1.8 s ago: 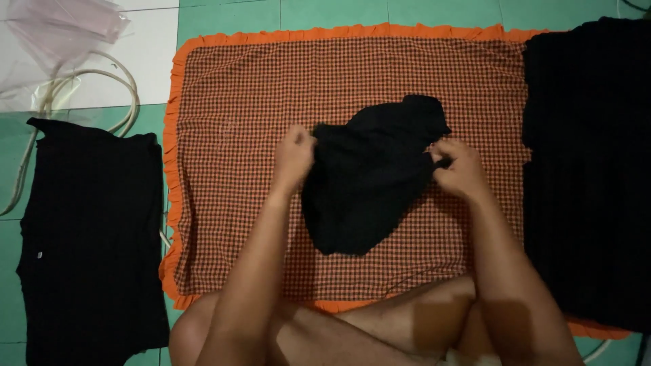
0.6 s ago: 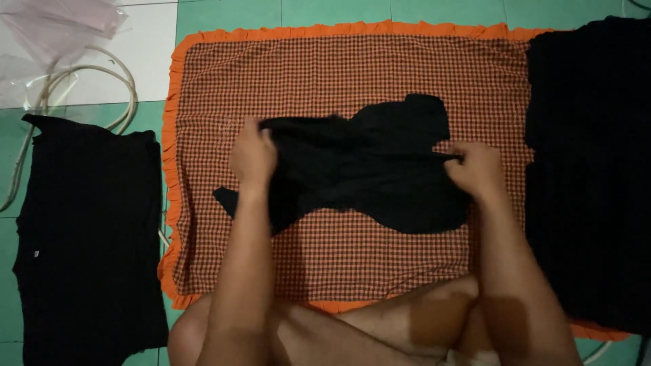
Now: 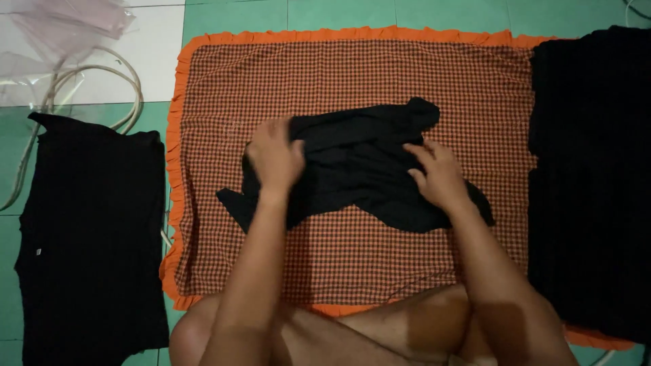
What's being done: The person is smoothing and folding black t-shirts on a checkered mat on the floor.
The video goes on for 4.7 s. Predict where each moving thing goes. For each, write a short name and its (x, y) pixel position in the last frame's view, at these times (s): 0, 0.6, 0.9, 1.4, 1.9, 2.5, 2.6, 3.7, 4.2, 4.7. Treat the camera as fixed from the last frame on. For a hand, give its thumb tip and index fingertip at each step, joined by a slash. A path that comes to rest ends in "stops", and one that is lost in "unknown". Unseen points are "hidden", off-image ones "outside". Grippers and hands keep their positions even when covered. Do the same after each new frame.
black t-shirt: (351, 168) (353, 167) (366, 167) (351, 163) (356, 161) (337, 174) (336, 173) (345, 170) stops
left hand: (301, 144)/(286, 121) (293, 153)/(300, 137) (287, 147)/(285, 124) (257, 181)/(247, 175) (257, 171)/(237, 163) (239, 168)/(242, 165) (237, 168)/(239, 164) (231, 174)/(223, 182) (240, 191)/(231, 183) (231, 139)/(232, 135)
right hand: (413, 171)/(407, 145) (435, 168)/(438, 154) (495, 154)/(507, 153) (379, 174)/(378, 145) (271, 131)/(273, 116) (269, 105)/(268, 93) (269, 103)/(268, 91) (299, 107)/(299, 99) (266, 123)/(268, 112) (284, 145)/(270, 126)

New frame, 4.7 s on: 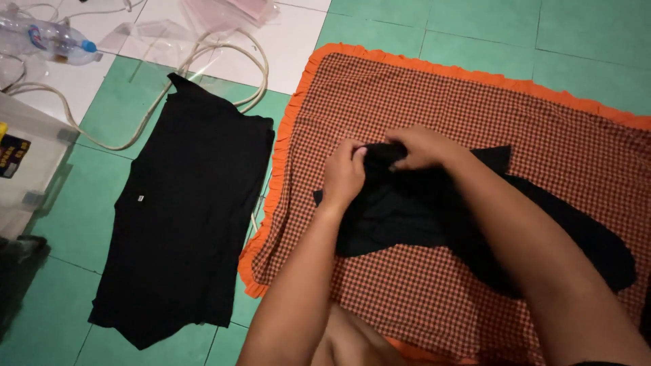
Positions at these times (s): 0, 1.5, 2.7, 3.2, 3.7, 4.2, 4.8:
black t-shirt: (463, 213) (465, 209) (462, 168) (466, 168) (464, 183) (460, 195) (471, 192)
left hand: (362, 150)/(362, 146) (362, 158)/(352, 157) (324, 234)/(321, 222) (330, 206)/(325, 203) (333, 230)/(321, 217) (331, 203)/(319, 201) (399, 212)/(388, 208)
right hand: (398, 168)/(389, 146) (441, 111)/(441, 107) (372, 151)/(362, 134) (372, 147)/(364, 131) (358, 253)/(366, 245) (375, 303)/(378, 302) (495, 251)/(497, 237)

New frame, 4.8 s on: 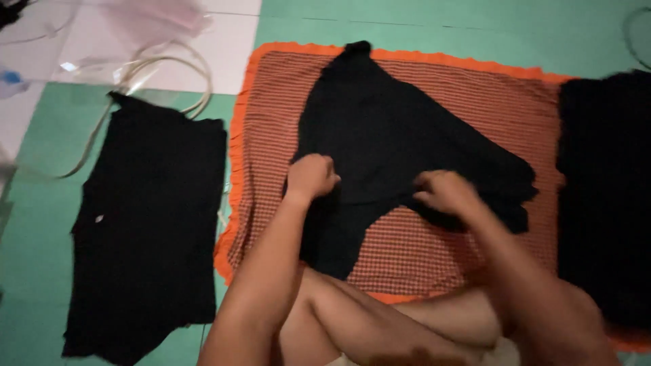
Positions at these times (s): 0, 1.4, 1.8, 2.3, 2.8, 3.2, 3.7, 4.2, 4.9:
black t-shirt: (392, 150) (403, 163) (393, 166) (415, 186) (416, 183) (442, 177) (406, 171) (407, 181) (424, 171)
left hand: (335, 177)/(326, 176) (397, 201)/(396, 186) (466, 146)/(485, 134) (454, 162)/(458, 152) (460, 154)/(475, 134) (496, 112)/(503, 103) (397, 91)/(402, 82) (324, 92)/(315, 91) (356, 65)/(363, 51)
right hand: (420, 198)/(421, 187) (521, 184)/(544, 180) (503, 183)/(511, 178) (488, 196)/(497, 188) (507, 170)/(513, 161) (542, 141)/(553, 140) (534, 163)/(541, 147) (537, 147)/(546, 147) (550, 110)/(560, 102)

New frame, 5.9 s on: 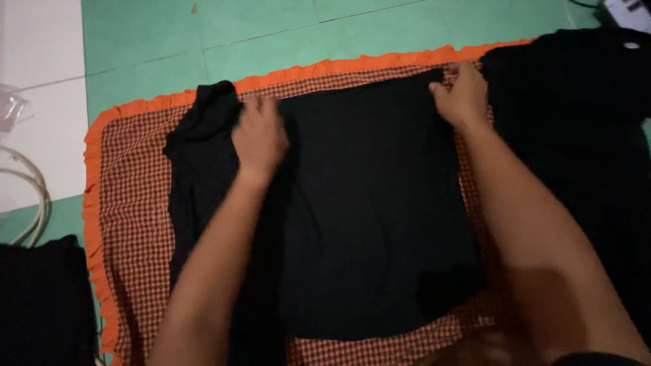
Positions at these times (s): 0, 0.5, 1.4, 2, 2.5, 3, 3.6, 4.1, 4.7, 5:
black t-shirt: (325, 208) (321, 207) (345, 214) (342, 205) (327, 217) (335, 210) (327, 232) (317, 230) (295, 219) (296, 210)
left hand: (273, 120)/(270, 104) (443, 304)/(433, 269) (460, 313)/(446, 294) (460, 330)/(450, 326) (303, 321)/(291, 310) (246, 319)/(238, 309) (204, 318)/(183, 308) (159, 291)/(154, 293) (141, 286)/(135, 286) (139, 288)/(135, 289)
right hand: (436, 87)/(452, 74) (464, 252)/(479, 239) (478, 264)/(478, 251) (479, 256)/(490, 247) (418, 297)/(420, 273) (319, 324)/(312, 300) (311, 335)/(315, 322) (186, 215)/(175, 205) (150, 173)/(144, 172) (137, 172)/(131, 170)

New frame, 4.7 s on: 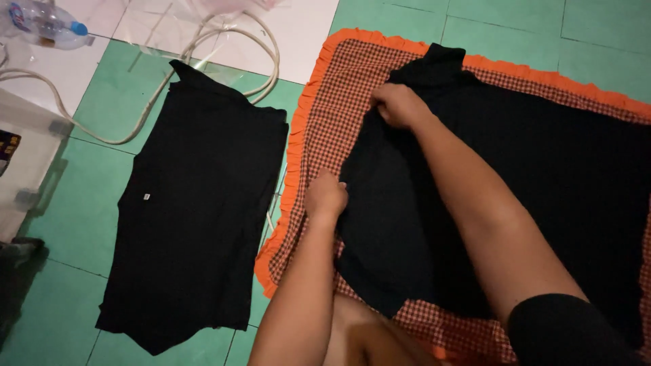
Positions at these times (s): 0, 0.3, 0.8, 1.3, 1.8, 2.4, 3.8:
black t-shirt: (493, 198) (498, 191) (499, 202) (478, 191) (474, 189) (476, 195) (465, 206)
left hand: (341, 184)/(328, 182) (337, 185)/(325, 184) (344, 185)/(328, 179) (403, 101)/(399, 82) (411, 107)/(398, 81) (412, 107)/(388, 78) (465, 82)/(465, 75)
right hand: (379, 107)/(375, 104) (370, 101)/(365, 98) (379, 110)/(374, 95) (450, 88)/(448, 70) (430, 60)/(423, 54) (447, 44)/(439, 14) outside

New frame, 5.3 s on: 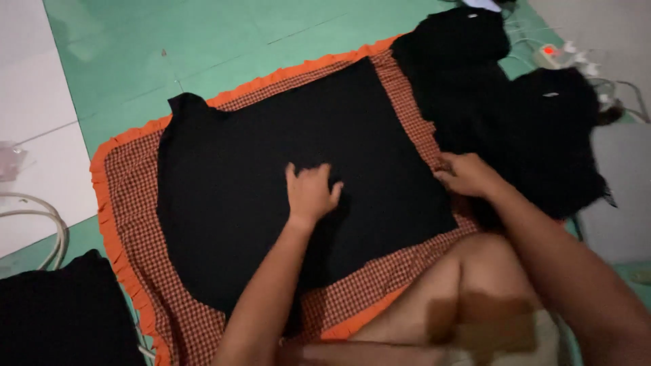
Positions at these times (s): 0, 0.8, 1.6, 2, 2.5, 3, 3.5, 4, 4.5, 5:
black t-shirt: (300, 178) (306, 188) (305, 185) (299, 192) (302, 186) (306, 184) (299, 187) (299, 190) (311, 186) (312, 187)
left hand: (338, 186)/(326, 170) (377, 266)/(376, 250) (381, 247)/(371, 239) (403, 143)/(415, 133) (404, 130)/(408, 134) (409, 136)/(411, 138) (404, 125)/(403, 131) (374, 88)/(379, 76) (377, 85)/(372, 57) (390, 85)/(385, 62)
right hand: (438, 178)/(439, 159) (446, 201)/(450, 194) (448, 224)/(453, 210) (439, 217)/(446, 217) (444, 214)/(447, 217) (446, 212)/(448, 218) (445, 215)/(446, 218) (443, 217)/(445, 198) (460, 214)/(445, 198) (462, 213)/(447, 198)

